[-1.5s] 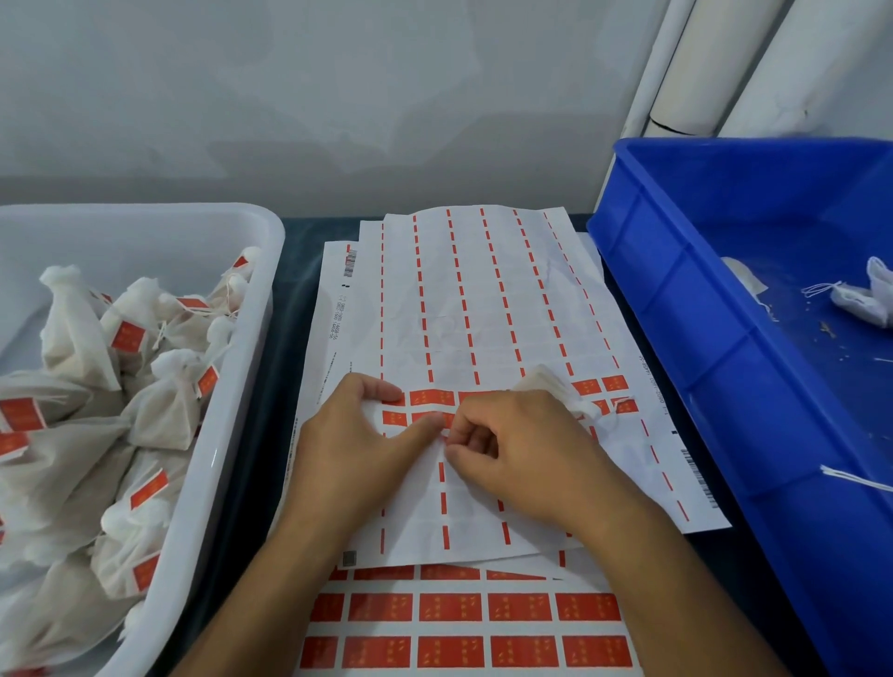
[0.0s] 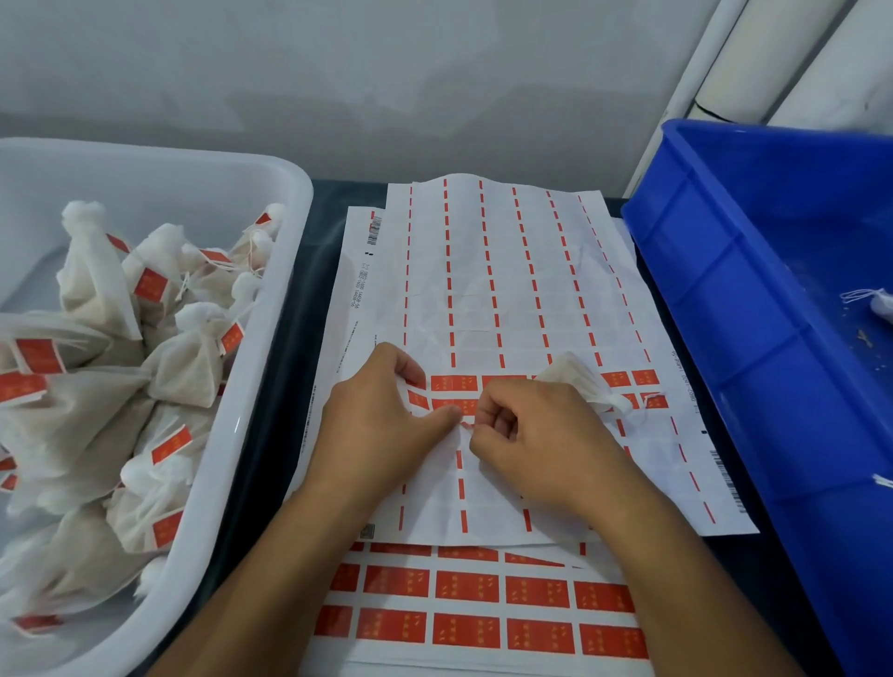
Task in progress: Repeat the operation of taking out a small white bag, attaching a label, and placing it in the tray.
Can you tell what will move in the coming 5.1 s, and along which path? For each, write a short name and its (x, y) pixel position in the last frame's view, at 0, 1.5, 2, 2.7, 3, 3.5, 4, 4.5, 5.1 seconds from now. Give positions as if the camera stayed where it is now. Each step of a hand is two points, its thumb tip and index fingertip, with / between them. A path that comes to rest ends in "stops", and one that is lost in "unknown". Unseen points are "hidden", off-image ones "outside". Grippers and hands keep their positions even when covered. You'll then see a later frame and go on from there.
white backing sheet with two rows of red labels: (519, 356) (516, 355) (512, 353) (487, 359) (495, 357) stops
red sticker label: hidden hidden (509, 412) (537, 386) (528, 389) (519, 394) (516, 391) (626, 300) (666, 280)
left hand: (462, 399)/(420, 376) (460, 396)/(419, 371) (457, 398)/(417, 372) (453, 402)/(405, 348) (514, 404)/(496, 350) (507, 393)/(503, 393) (504, 394)/(496, 395) (510, 431)/(523, 403) (648, 411)/(635, 347)
right hand: (471, 421)/(478, 429) (482, 407)/(489, 424) (519, 393)/(528, 408) (541, 361)/(547, 375) (531, 365)/(535, 382) (529, 375)/(538, 393) (511, 382)/(524, 361) (626, 297)/(632, 289) (664, 289)/(673, 281)

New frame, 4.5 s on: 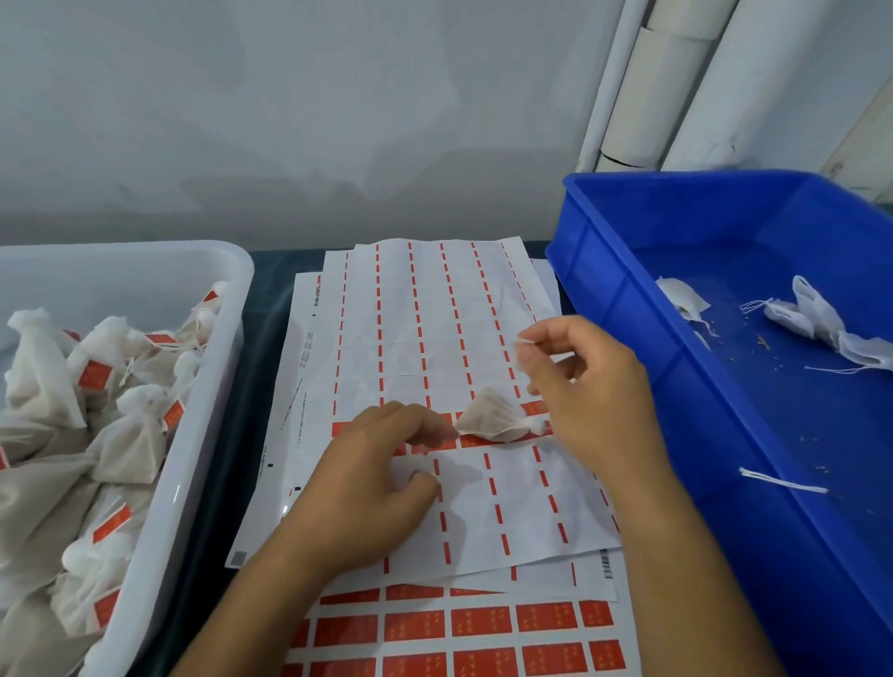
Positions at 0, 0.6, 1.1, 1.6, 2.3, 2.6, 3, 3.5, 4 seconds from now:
small white drawstring bag: (495, 416) (495, 416) (464, 429) (435, 442) (397, 430) (429, 422) (421, 441) (406, 472) (392, 489)
red sticker label: (526, 341) (560, 318) (554, 309) (502, 329) (458, 373) (524, 332) (538, 323) (476, 361) (418, 417)
left hand: (443, 469)/(453, 442) (568, 435)/(552, 377) (522, 400)/(531, 392) (417, 391)/(444, 393) (414, 411)/(408, 370) (480, 433)/(456, 369) (483, 387)/(494, 369) (417, 401)/(448, 378) (419, 427)/(427, 385)
right hand: (526, 337)/(529, 330) (560, 326)/(566, 319) (545, 329)/(552, 329) (499, 341)/(499, 351) (458, 373)/(464, 361) (532, 330)/(534, 324) (543, 323)/(549, 312) (477, 353)/(479, 343) (422, 417)/(454, 405)

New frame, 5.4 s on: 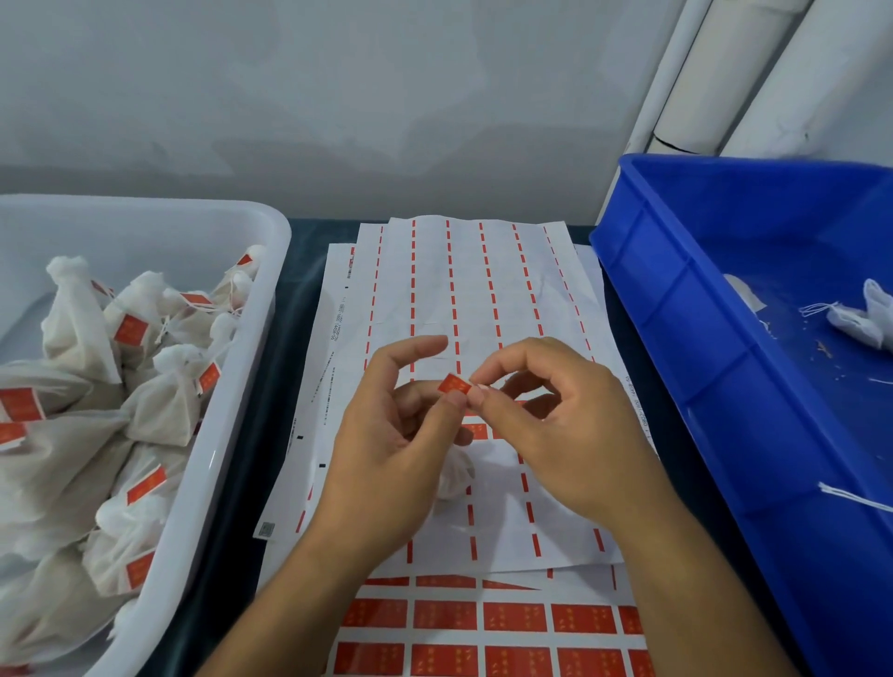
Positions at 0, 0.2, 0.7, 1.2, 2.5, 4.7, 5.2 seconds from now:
small white drawstring bag: (453, 475) (457, 461) (457, 463) (457, 465) (225, 264) (179, 273) (179, 273)
red sticker label: (455, 385) (462, 376) (465, 367) (468, 374) hidden hidden hidden
left hand: (460, 389)/(449, 342) (463, 387)/(443, 348) (463, 392)/(462, 371) (459, 379)/(465, 383) (400, 376)/(365, 356) (384, 402)/(360, 357) (396, 385)/(368, 334)
right hand: (470, 387)/(476, 383) (472, 378)/(482, 371) (475, 375)/(501, 358) (474, 378)/(456, 363) (213, 181)/(211, 197) unknown

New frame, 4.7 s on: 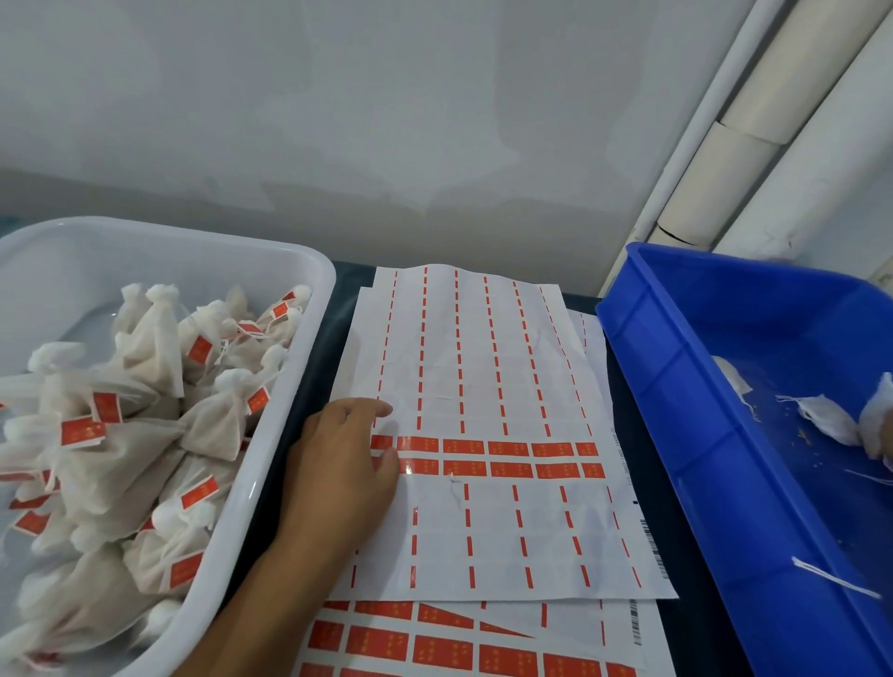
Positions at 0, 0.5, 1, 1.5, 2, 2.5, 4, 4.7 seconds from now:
small white drawstring bag: hidden hidden (397, 368) (449, 452) (456, 483) (460, 462) (402, 428) (449, 446)
left hand: (401, 440)/(384, 396) (416, 427)/(396, 377) (376, 365)/(401, 355) (440, 416)/(444, 440) (454, 438)/(465, 454) (489, 460)/(467, 481) (405, 403)/(431, 434) (486, 479)/(471, 502)

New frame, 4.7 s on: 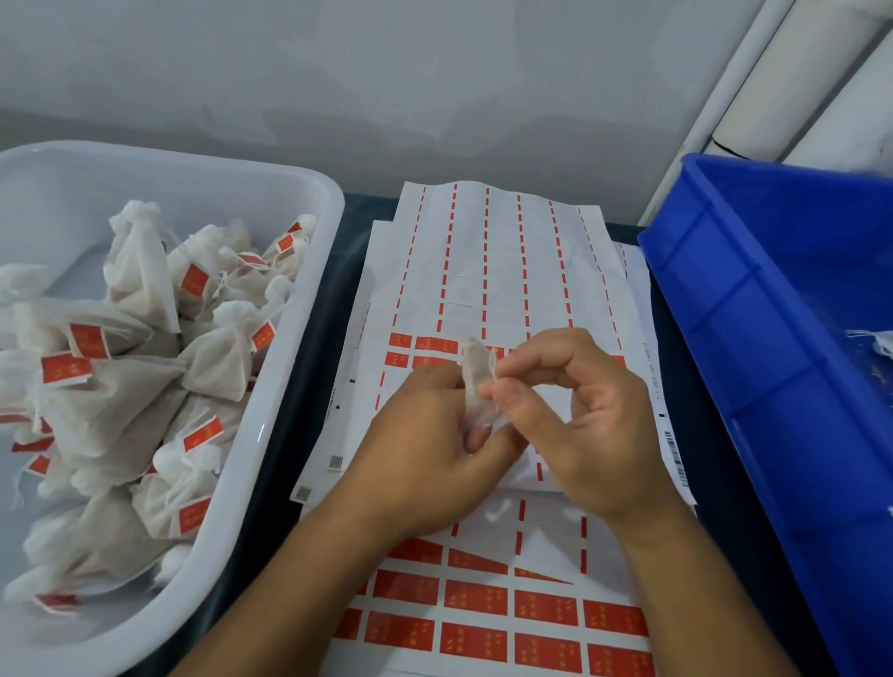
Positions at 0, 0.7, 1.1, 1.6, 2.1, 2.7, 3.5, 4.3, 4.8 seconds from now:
small white drawstring bag: (479, 384) (495, 411) (476, 415) (503, 399) (514, 383) (513, 402) (516, 429) (509, 412) (506, 402)
left hand: (522, 420)/(504, 445) (496, 360)/(509, 451) (475, 349)/(508, 414) (505, 438)/(519, 438) (509, 376)/(529, 387) (501, 364)/(502, 364) (504, 383)/(487, 362) (483, 366)/(480, 373) (444, 332)/(450, 342)
right hand: (499, 386)/(498, 372) (512, 386)/(505, 369) (481, 425)/(468, 398) (502, 392)/(489, 369) (515, 367)/(498, 361) (514, 359)/(497, 370) (513, 370)/(485, 378) (489, 379)/(490, 378) (472, 411)/(514, 400)

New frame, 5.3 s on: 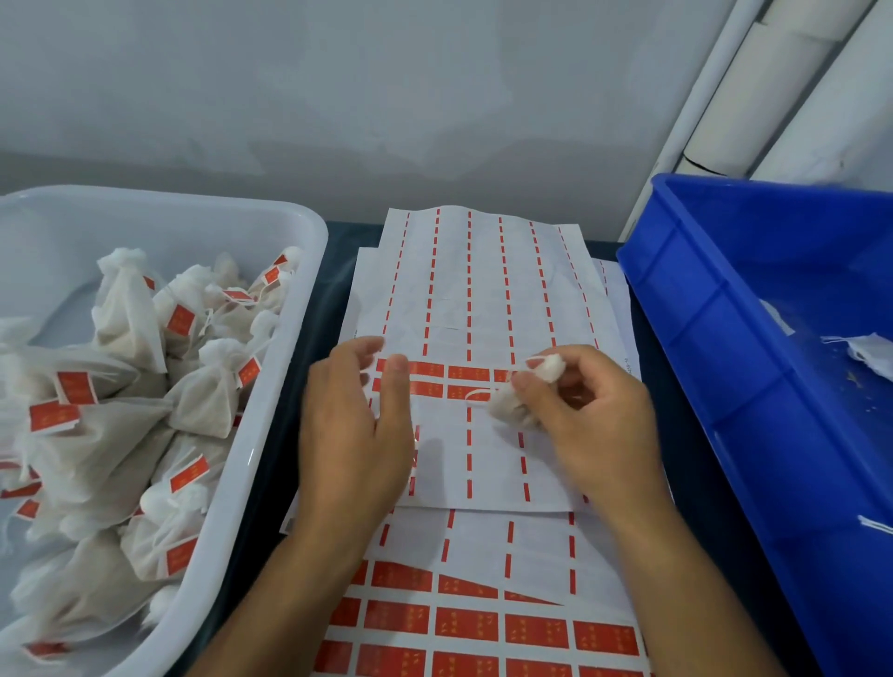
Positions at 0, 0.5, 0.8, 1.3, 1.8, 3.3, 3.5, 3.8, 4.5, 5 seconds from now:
small white drawstring bag: (523, 394) (565, 380) (564, 379) (559, 380) (580, 393) stops
white backing sheet with two rows of red labels: (488, 355) (488, 355) (488, 355) (510, 379) (534, 389) (534, 379) (532, 380) (534, 380) (518, 387) (501, 392)
small red sticker label: hidden (392, 395) (392, 395) (392, 395) (392, 395) (453, 408) (455, 407) (456, 404) (476, 386) (578, 314)
left hand: (412, 359)/(385, 334) (423, 417)/(375, 352) (420, 417)/(369, 350) (426, 409)/(396, 362) (417, 406)/(404, 372) (443, 412)/(411, 368) (442, 408)/(411, 368) (440, 409)/(408, 353) (409, 408)/(404, 358) (492, 401)/(489, 341)
right hand: (519, 368)/(531, 365) (577, 337)/(597, 324) (569, 345)/(609, 320) (576, 347)/(595, 325) (422, 430)/(432, 394) (451, 413)/(456, 416) (452, 407)/(455, 413) (461, 400)/(460, 411) (488, 372)/(484, 383) (612, 330)/(592, 332)

